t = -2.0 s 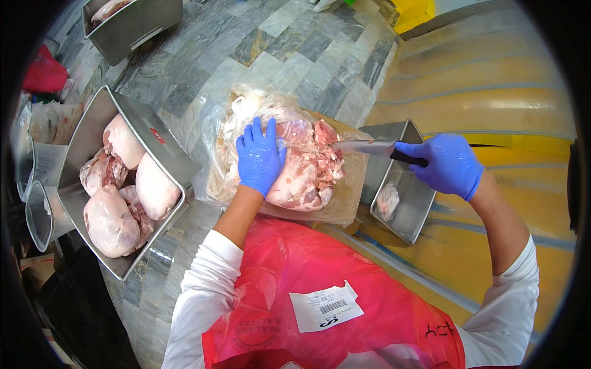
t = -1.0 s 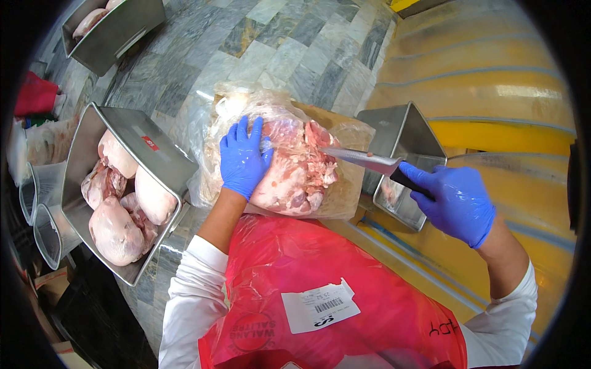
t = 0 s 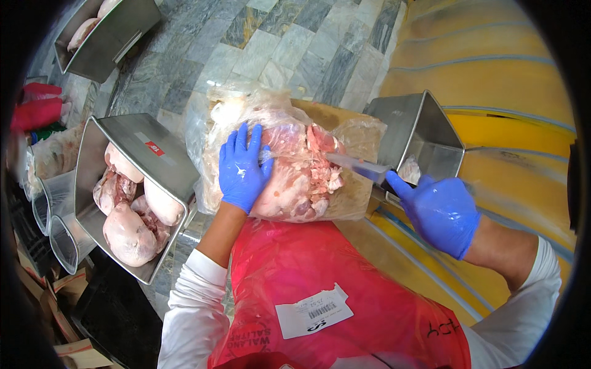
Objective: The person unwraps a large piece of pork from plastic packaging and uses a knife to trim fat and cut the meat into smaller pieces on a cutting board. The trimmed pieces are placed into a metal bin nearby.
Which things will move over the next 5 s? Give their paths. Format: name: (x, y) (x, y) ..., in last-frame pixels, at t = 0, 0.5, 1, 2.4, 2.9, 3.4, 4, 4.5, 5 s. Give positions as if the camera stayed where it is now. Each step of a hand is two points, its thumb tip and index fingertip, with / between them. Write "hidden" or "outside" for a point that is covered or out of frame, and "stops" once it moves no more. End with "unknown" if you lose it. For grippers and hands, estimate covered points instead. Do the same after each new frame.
black-handled knife: (368, 171) (374, 162) (371, 169) (372, 197) (341, 190) (332, 201) (328, 196) (318, 185) (333, 212)
left hand: (267, 153)/(259, 125) (259, 145)/(255, 122) (260, 141)/(253, 116) (262, 140)/(253, 117) (268, 150)/(254, 124) (251, 150)/(245, 131) (280, 151)/(281, 123) (278, 125)/(274, 124) (265, 110)/(261, 105)
right hand: (416, 205)/(397, 175) (407, 181)/(391, 162) (401, 191)/(388, 169) (402, 231)/(398, 210) (370, 232)/(366, 208) (339, 239)/(349, 220) (332, 227)/(340, 207) (323, 223)/(333, 205) (341, 252)/(350, 232)

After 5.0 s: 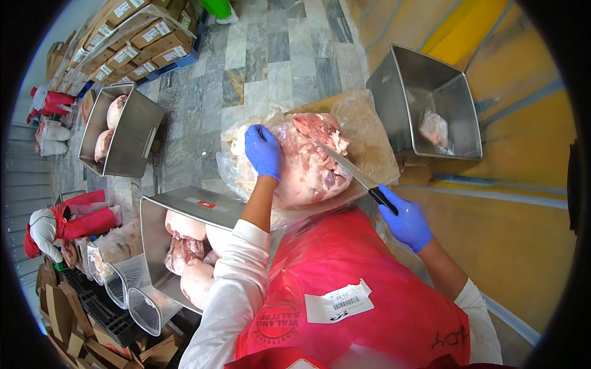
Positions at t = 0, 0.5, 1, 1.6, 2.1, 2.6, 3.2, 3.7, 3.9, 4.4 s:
black-handled knife: (356, 175) (328, 156) (316, 131) (314, 129) (298, 132) (324, 132) (341, 156) (347, 153) (342, 149) (327, 131)
clear plastic wrapping: (242, 152) (242, 156) (242, 156) (252, 146) (244, 151) stops
left hand: (266, 128)/(263, 128) (283, 134)/(265, 127) (285, 135)/(267, 131) (295, 124)/(295, 124) (281, 133)/(282, 134) (284, 155)/(268, 144) (290, 159)/(268, 146) (288, 154)/(269, 144) (288, 152)/(268, 140) (315, 190)/(302, 162)
right hand: (382, 208)/(382, 187) (348, 187)/(348, 170) (335, 148)/(333, 138) (335, 152)/(337, 141) (322, 151)/(323, 141) (359, 162)/(354, 143) (375, 183)/(367, 160) (387, 183)/(372, 160) (387, 175)/(368, 154) (383, 143)/(355, 126)

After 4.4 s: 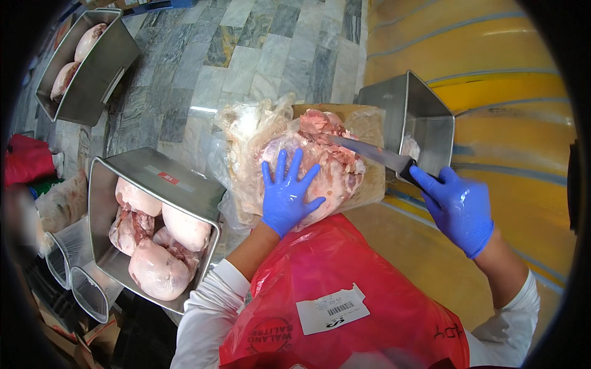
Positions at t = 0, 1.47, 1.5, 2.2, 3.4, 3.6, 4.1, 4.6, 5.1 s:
black-handled knife: (383, 160) (366, 151) (361, 150) (382, 152) (383, 129) (379, 135) (361, 154) (382, 165) (388, 132)
left hand: (322, 198)/(317, 166) (294, 167)/(279, 140) (292, 166)/(277, 140) (300, 158)/(282, 133) (298, 158)/(283, 132) (294, 155)/(280, 129) (288, 155)/(272, 129) (290, 154)/(272, 128) (303, 148)/(283, 124)
right hand: (431, 194)/(417, 172) (401, 168)/(392, 148) (395, 168)/(387, 148) (427, 180)/(406, 157) (414, 137)/(399, 123) (407, 146)/(396, 131) (378, 174)/(375, 157) (404, 192)/(403, 174) (426, 139)/(417, 131)

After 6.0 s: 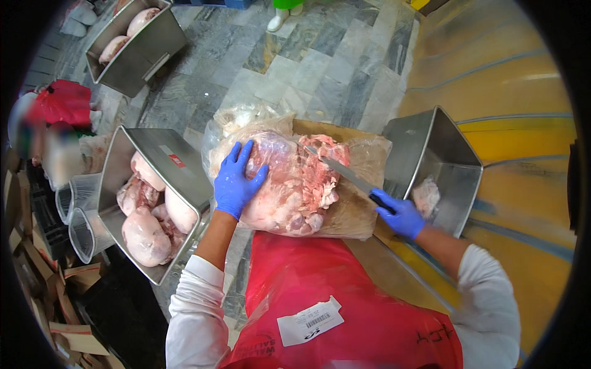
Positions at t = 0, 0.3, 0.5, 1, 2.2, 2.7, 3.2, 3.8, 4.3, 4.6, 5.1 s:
black-handled knife: (354, 179) (346, 195) (370, 198) (328, 183) (332, 178) (355, 181) (336, 161) (369, 179) (350, 189) (341, 191) (331, 190)
right hand: (377, 210)/(374, 190) (362, 230)/(365, 210) (397, 236)/(394, 213) (362, 214)/(356, 194) (361, 213)/(357, 195) (387, 220)/(382, 198) (363, 183)/(364, 172) (389, 202)/(383, 182) (361, 216)/(363, 197) (348, 215)/(352, 198) (334, 217)/(341, 200)

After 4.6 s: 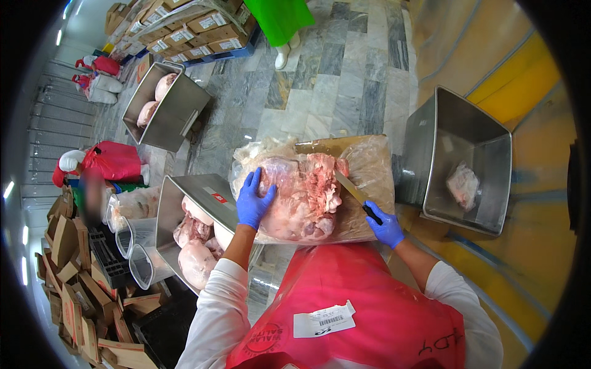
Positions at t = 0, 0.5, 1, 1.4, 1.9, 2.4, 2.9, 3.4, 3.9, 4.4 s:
black-handled knife: (357, 196) (348, 198) (337, 198) (353, 194) (362, 214) (347, 220) (378, 228) (374, 184) (344, 178) hidden
clear plastic wrapping: (256, 155) (256, 155) (256, 155) (255, 156) (262, 160) (263, 166) (273, 153) (258, 157) (263, 150) (327, 178)
left hand: (275, 188)/(259, 168) (273, 188)/(256, 168) (271, 190)/(253, 171) (310, 162)/(304, 147) (304, 157)/(304, 154) (286, 146)/(287, 147) (266, 158)/(249, 144) (250, 166)/(250, 164) (244, 170)/(247, 158) (319, 152)/(321, 139)
right hand: (368, 218)/(369, 201) (356, 222)/(360, 205) (343, 225)/(348, 209) (366, 219)/(367, 200) (379, 252)/(382, 230) (368, 257)/(368, 233) (387, 271)/(395, 248) (376, 220)/(390, 202) (331, 185)/(343, 147) (322, 172)/(327, 138)

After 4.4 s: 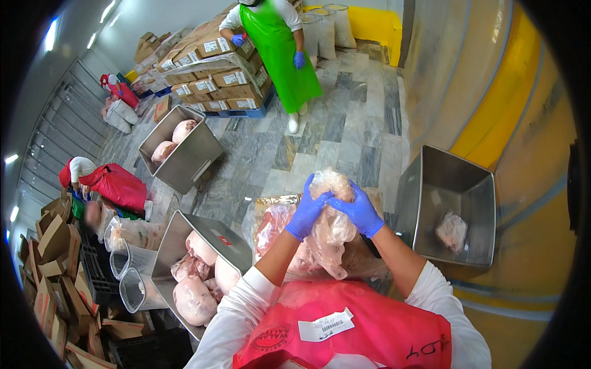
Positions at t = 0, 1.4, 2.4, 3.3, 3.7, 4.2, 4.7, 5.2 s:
large piece of pork: (284, 240) (284, 240) (284, 240) (284, 240) (305, 234) stops
clear plastic wrapping: (331, 217) (309, 222) (92, 155) hidden hidden hidden hidden hidden
left hand: (326, 190)/(327, 182) (310, 209)/(317, 199) (186, 331)/(180, 325) (274, 208)/(258, 184) (307, 230)/(297, 208) (296, 238)/(282, 219) stops
right hand: (329, 203)/(333, 180) (311, 247)/(304, 209) (94, 186)/(83, 155) (302, 195)/(299, 177) (331, 230)/(334, 201) (309, 218)/(308, 207) (321, 243)/(323, 226) (344, 224)/(346, 226)

